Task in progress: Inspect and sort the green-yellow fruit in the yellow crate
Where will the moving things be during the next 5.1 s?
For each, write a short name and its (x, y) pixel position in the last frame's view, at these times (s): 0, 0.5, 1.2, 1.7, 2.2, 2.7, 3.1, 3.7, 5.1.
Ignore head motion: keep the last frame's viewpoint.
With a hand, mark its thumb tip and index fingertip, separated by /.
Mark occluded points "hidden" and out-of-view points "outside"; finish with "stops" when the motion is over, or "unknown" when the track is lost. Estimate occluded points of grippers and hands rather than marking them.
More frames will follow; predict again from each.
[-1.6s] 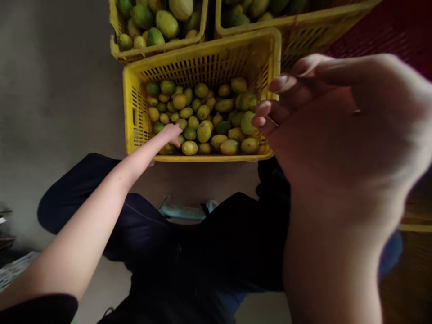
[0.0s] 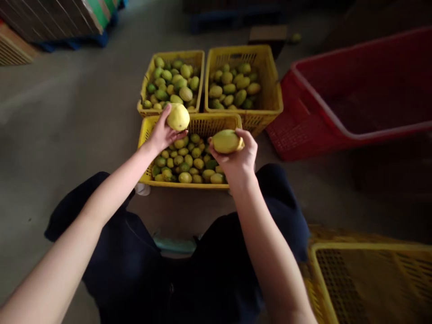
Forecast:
large bumpy yellow fruit: (178, 117) (162, 128) (160, 135) (181, 151) (165, 133) (163, 128) (168, 115) (167, 127) (162, 148)
oval green-yellow fruit: (227, 141) (208, 144) (201, 145) (212, 135) (208, 127) (200, 132) (202, 134) (207, 132) (196, 146)
left hand: (168, 106)/(180, 112) (158, 117)/(159, 115) (146, 120)/(152, 115) (173, 125)/(178, 137) (156, 122)/(162, 110) (147, 115)/(160, 108) (149, 109)/(167, 98) (146, 112)/(162, 111) (153, 135)/(161, 136)
right hand: (235, 130)/(230, 133) (209, 127)/(209, 134) (212, 124)/(203, 133) (226, 124)/(213, 122) (213, 124)/(211, 122) (210, 119)/(193, 129) (208, 122)/(196, 128) (216, 119)/(208, 124) (207, 123)/(194, 137)

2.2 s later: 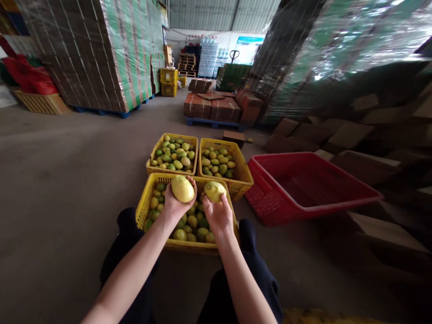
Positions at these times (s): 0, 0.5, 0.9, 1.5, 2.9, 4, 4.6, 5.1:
large bumpy yellow fruit: (182, 189) (181, 186) (187, 177) (183, 185) (175, 200) (172, 198) (163, 202) (150, 204)
oval green-yellow fruit: (215, 191) (208, 193) (209, 194) (213, 194) (203, 203) (201, 200) (194, 208) (190, 209)
left hand: (177, 180)/(184, 174) (172, 174)/(183, 172) (175, 171)/(188, 167) (170, 172)/(182, 174) (169, 189)/(176, 191) (167, 192)/(176, 188) (157, 195)/(167, 192) (144, 195)/(155, 192)
right hand: (218, 189)/(216, 188) (214, 185)/(202, 190) (213, 187)/(204, 189) (220, 187)/(212, 188) (212, 187)/(202, 195) (207, 187)/(203, 194) (196, 193)/(194, 198) (188, 195)/(189, 199)

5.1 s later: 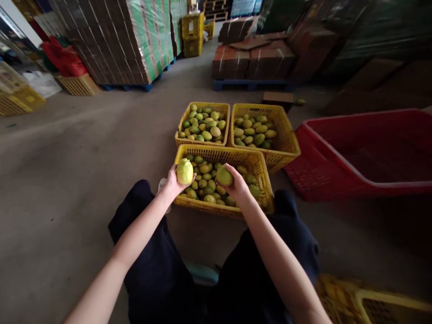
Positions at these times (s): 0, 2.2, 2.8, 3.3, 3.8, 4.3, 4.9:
large bumpy yellow fruit: (184, 172) (211, 180) (226, 174) (227, 178) (224, 180) (224, 174) (228, 176)
oval green-yellow fruit: (225, 176) hidden (208, 166) (209, 170) (206, 171) (205, 167) (201, 165)
right hand: (223, 164)/(224, 167) (200, 189)/(211, 169) (212, 178)/(225, 165) (213, 180)/(226, 167) (212, 182)/(223, 168) (210, 179)/(222, 165) (231, 165)/(226, 169)

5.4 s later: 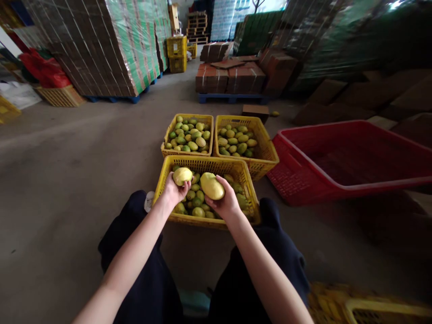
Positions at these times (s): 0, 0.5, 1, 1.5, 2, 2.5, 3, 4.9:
large bumpy yellow fruit: (212, 186) (214, 185) (215, 190) (214, 188) (220, 186) (215, 197) (218, 194) (209, 187)
oval green-yellow fruit: (182, 176) (179, 181) (175, 183) (184, 181) (183, 180) (192, 189) (198, 187) (192, 184)
left hand: (176, 172)/(190, 172) (174, 176)/(186, 177) (173, 173)/(179, 169) (176, 173)/(178, 168) (179, 172)/(182, 166) (190, 174)/(188, 175) (193, 175)/(194, 175) (192, 172)/(192, 174)
right hand: (215, 175)/(210, 179) (221, 182)/(215, 179) (218, 175)/(212, 178) (222, 183)/(216, 181) (227, 176)/(217, 178) (218, 181)/(214, 183) (222, 183)/(218, 183) (213, 176)/(209, 179)

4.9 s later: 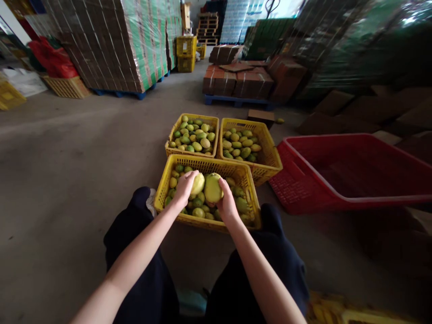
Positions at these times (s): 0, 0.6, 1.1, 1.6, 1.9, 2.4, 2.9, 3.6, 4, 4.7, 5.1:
large bumpy yellow fruit: (213, 188) (217, 189) (221, 189) (219, 190) (220, 191) (223, 190) (226, 188) (237, 188) (237, 189) (230, 187) (248, 188)
oval green-yellow fruit: (196, 184) (195, 181) (198, 177) (196, 172) (198, 176) (189, 173) (200, 182) (213, 177) (213, 177) (203, 186) (191, 279)
left hand: (197, 172)/(198, 174) (191, 171)/(202, 170) (193, 167)/(206, 169) (191, 164)/(201, 163) (193, 171)/(203, 166) (184, 162)/(193, 161) (198, 172)/(202, 163) (212, 166)/(218, 158) (212, 167)/(217, 158) (203, 177)/(207, 171) (201, 265)/(199, 268)
right hand: (219, 178)/(214, 181) (221, 177)/(216, 180) (224, 177)/(222, 177) (224, 178)/(222, 179) (224, 181)/(216, 182) (229, 177)/(214, 173) (236, 179)/(228, 170) (247, 178)/(241, 171) (246, 178)/(241, 171) (241, 179)/(233, 169) (257, 180)/(251, 170)

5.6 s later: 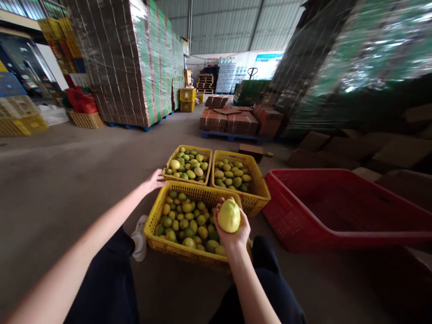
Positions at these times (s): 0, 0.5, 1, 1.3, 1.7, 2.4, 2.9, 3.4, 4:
large bumpy yellow fruit: (229, 216) (227, 222) (193, 290) (223, 200) hidden hidden hidden hidden hidden
small green fruit: hidden hidden hidden hidden hidden hidden hidden (179, 213) (225, 215)
left hand: (166, 171)/(168, 175) (171, 242)/(171, 245) (165, 240)/(164, 238) (161, 244)/(160, 240) (162, 243)/(160, 242) (170, 227)/(172, 220) (173, 224)/(171, 221) (181, 204)/(182, 209) (182, 220)/(182, 225)
right hand: (237, 208)/(232, 199) (231, 212)/(227, 204) (194, 264)/(186, 273) (230, 198)/(226, 197) (212, 218)/(210, 213) (242, 210)/(244, 209) (247, 206)/(249, 206) (231, 207)/(232, 205) (228, 207)/(225, 207)

